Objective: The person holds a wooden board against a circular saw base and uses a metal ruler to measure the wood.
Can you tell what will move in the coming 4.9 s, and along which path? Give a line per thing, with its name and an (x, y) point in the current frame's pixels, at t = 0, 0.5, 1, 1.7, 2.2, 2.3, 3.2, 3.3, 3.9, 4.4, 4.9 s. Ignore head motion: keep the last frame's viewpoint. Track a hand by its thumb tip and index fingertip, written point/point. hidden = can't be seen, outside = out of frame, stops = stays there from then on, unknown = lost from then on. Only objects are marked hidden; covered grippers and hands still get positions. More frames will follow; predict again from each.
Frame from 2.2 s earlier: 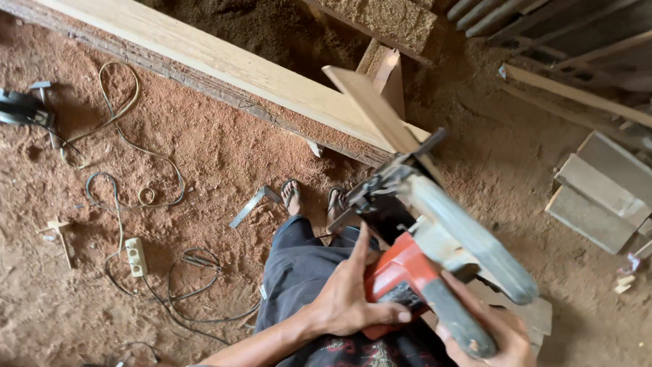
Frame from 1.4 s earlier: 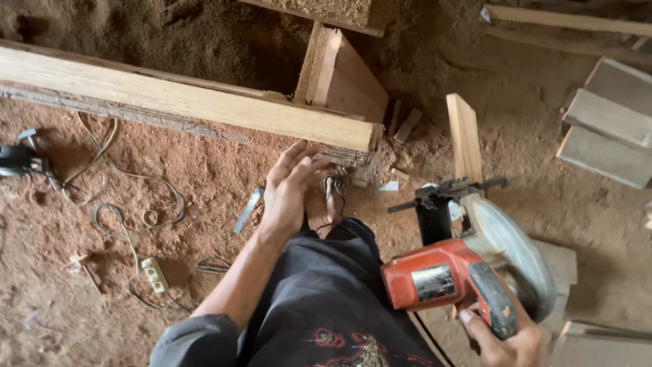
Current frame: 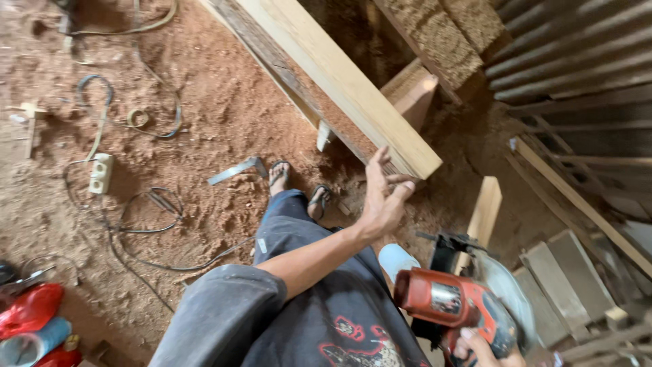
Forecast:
red circular saw with wooden guide: (467, 298) (460, 307) (453, 316) (356, 326) (349, 319) (358, 318) (404, 317) (413, 313) (431, 307) (438, 306) (445, 305)
long pale wooden plank: (341, 76) (341, 76) (341, 76) (341, 76) (209, 192) (215, 196) (254, 199) stops
left hand: (407, 191)/(386, 152) (325, 129)/(314, 112) outside (314, 185)/(324, 171) (271, 161)/(268, 121) (271, 159)/(265, 119) (279, 235)/(293, 223) (279, 234)/(294, 221) (272, 229)/(281, 219) (284, 225)/(295, 213) (377, 265)/(377, 255)

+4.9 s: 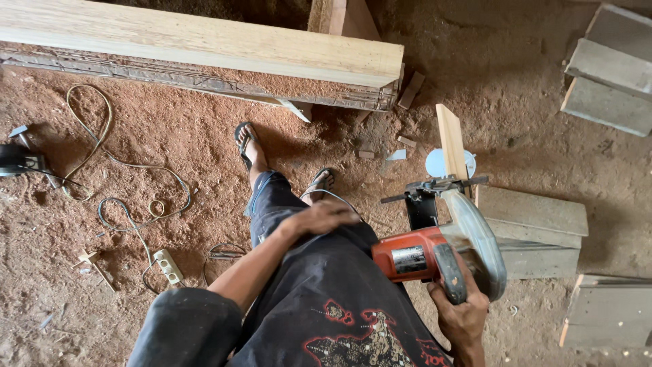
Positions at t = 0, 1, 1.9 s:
red circular saw with wooden guide: (440, 247) (326, 212) (311, 188)
left hand: (360, 223)/(357, 221) (325, 229)/(317, 237) (320, 198)/(311, 200)
right hand: (435, 289)/(455, 255) (314, 318)/(321, 306) (201, 339)/(212, 327)

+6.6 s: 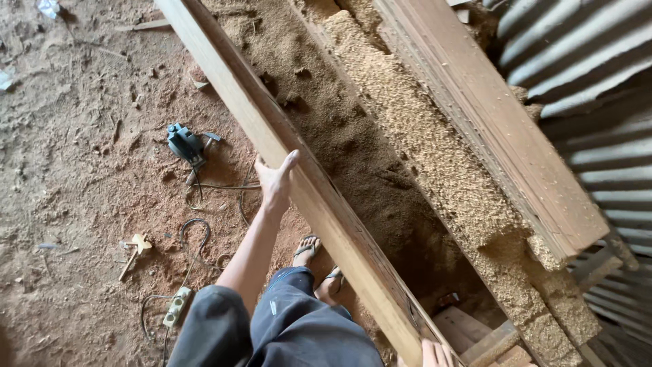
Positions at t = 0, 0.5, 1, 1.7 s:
long pale wooden plank: (295, 183) (301, 184) (290, 223) (289, 254)
left hand: (300, 157)/(260, 161) (302, 155)/(278, 147) (233, 102)/(227, 110) (233, 271)/(245, 267)

